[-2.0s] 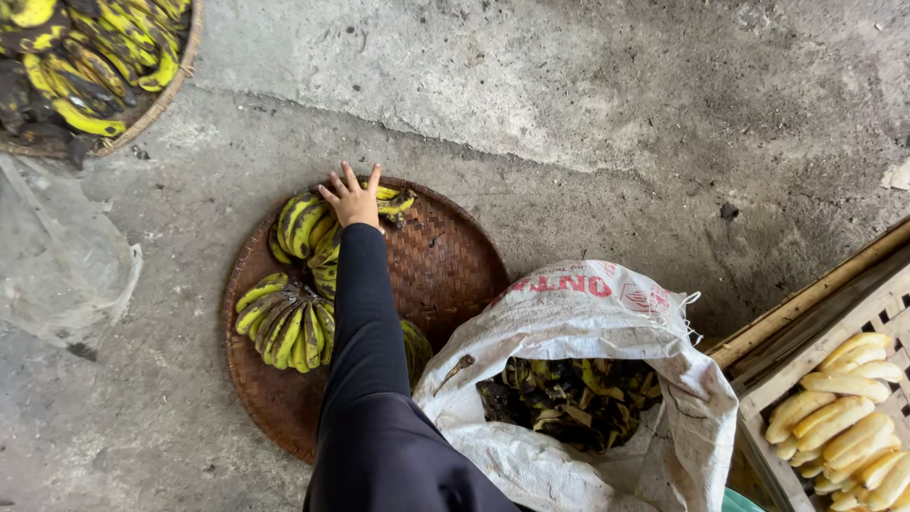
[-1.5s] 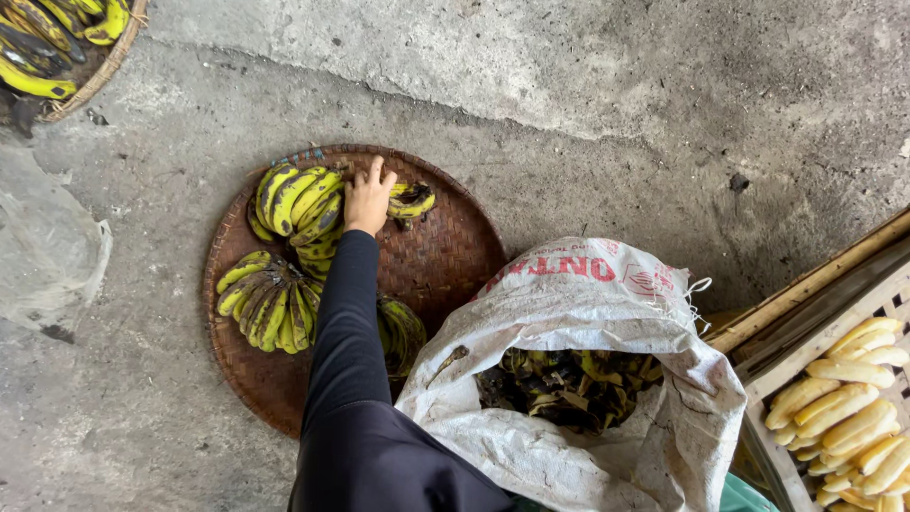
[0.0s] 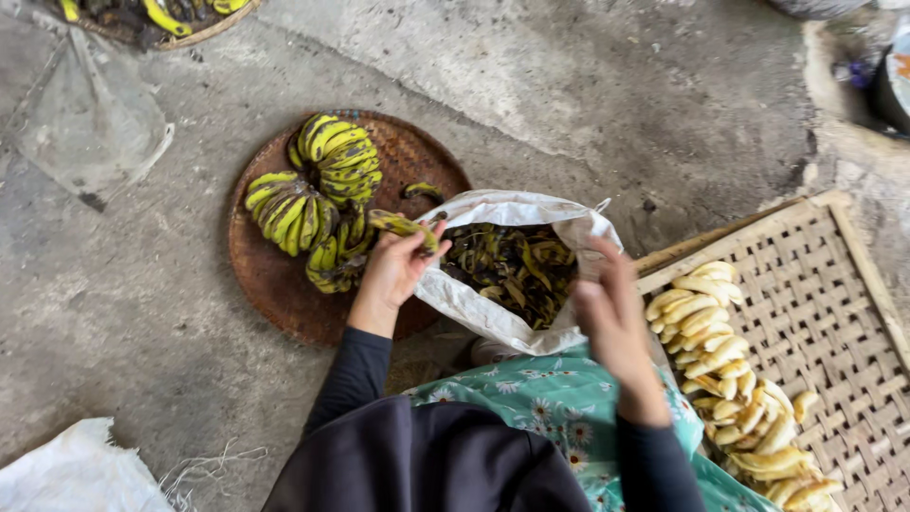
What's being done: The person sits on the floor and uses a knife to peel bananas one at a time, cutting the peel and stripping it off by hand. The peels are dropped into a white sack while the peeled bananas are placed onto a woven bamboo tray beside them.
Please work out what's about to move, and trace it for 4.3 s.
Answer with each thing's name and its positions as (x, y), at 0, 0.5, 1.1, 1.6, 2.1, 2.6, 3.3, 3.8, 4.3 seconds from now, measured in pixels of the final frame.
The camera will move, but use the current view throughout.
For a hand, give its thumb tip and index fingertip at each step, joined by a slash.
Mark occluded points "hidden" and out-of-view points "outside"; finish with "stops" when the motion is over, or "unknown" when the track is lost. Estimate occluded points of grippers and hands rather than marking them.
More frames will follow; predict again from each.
kitchen knife: hidden (489, 257) (497, 256) (522, 246) (546, 236) (578, 241) (608, 230) (528, 252) (517, 245)
small banana: (402, 228) (456, 221) (480, 225) (500, 281) (509, 261) (508, 252) (430, 226) (497, 252) (499, 257)
left hand: (417, 225)/(415, 217) (481, 231)/(456, 220) (492, 240)/(474, 215) (491, 279)/(502, 274) (515, 270)/(508, 260) (506, 250)/(508, 235) (397, 205)/(417, 207) (481, 223)/(500, 231) (473, 228)/(500, 238)
right hand: (589, 285)/(601, 239) (501, 282)/(512, 236) (511, 274)/(520, 250) (567, 230)/(565, 229) (525, 255)/(535, 232) (561, 234)/(552, 239) (583, 227)/(578, 228) (524, 264)/(526, 248) (519, 263)/(525, 252)

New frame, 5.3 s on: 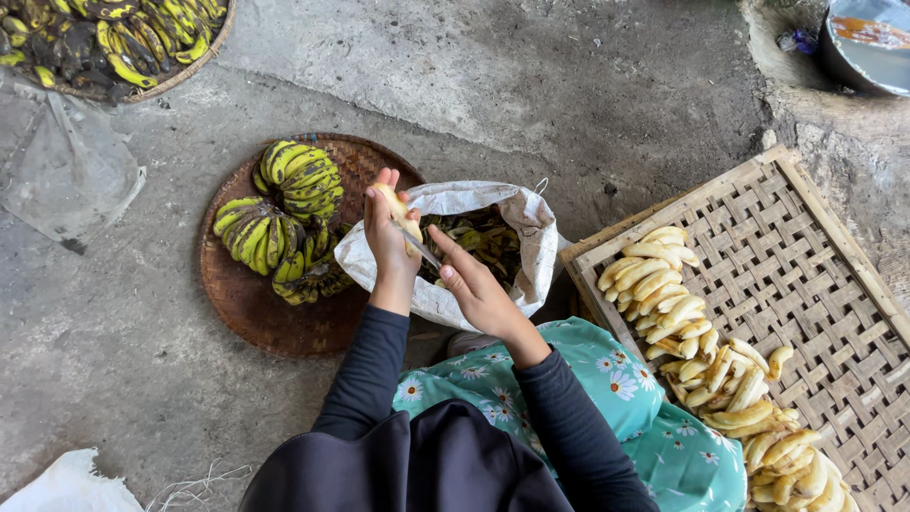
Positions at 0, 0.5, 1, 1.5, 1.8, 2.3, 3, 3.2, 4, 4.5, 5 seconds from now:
kitchen knife: (425, 253) (417, 250) (446, 246) (480, 255) (499, 259) (581, 245) outside outside (744, 297) (741, 329) (710, 349)
small banana: (400, 213) (397, 211) (428, 228) (440, 237) (443, 237) (562, 239) outside outside hidden hidden hidden
left hand: (365, 190)/(384, 171) (361, 185)/(379, 172) (406, 192)/(418, 191) (408, 204)/(435, 193) (434, 203)/(444, 183) (519, 208)/(557, 173) (294, 227)/(284, 217) (267, 255)/(261, 251) (331, 220)/(316, 218) (386, 172)/(392, 162) (403, 190)/(406, 185)
right hand: (442, 268)/(436, 227) (440, 270)/(428, 229) (451, 258)/(443, 222) (454, 253)/(449, 216) (483, 255)/(471, 206) (560, 249)/(550, 248) (848, 508)/outside outside (717, 299)/(725, 283) (720, 342)/(733, 323) (692, 373)/(700, 352)

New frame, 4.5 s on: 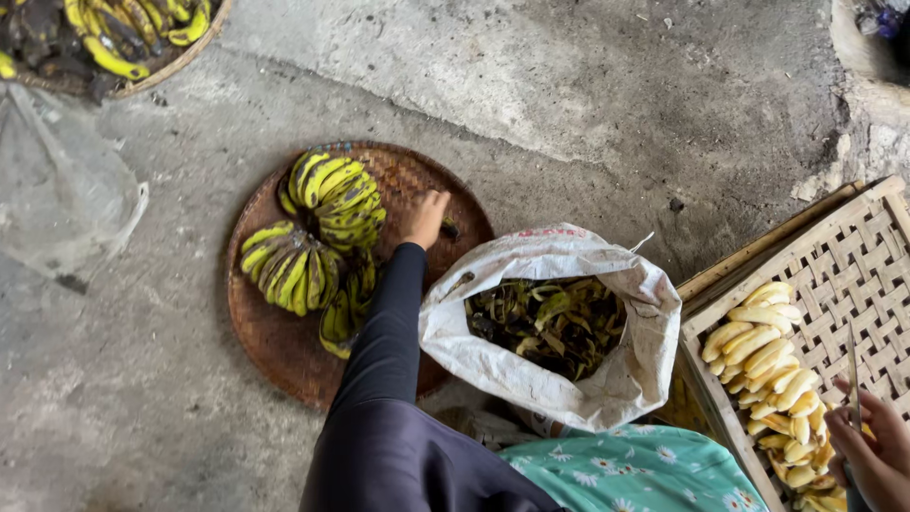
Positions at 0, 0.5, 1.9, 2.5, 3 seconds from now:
kitchen knife: (855, 405) (808, 416) (575, 291) (592, 296) (569, 318)
small spotted banana: (446, 225) (438, 226) (549, 303) (540, 273) (529, 274)
left hand: (441, 198)/(447, 184) (457, 214)/(459, 208) (557, 313)/(560, 290) (539, 275)/(517, 239) (538, 275)/(515, 249)
right hand: (830, 419)/(840, 394) (790, 443)/(793, 415) (580, 323)/(602, 285) (598, 295)/(600, 286) (586, 343)/(585, 296)

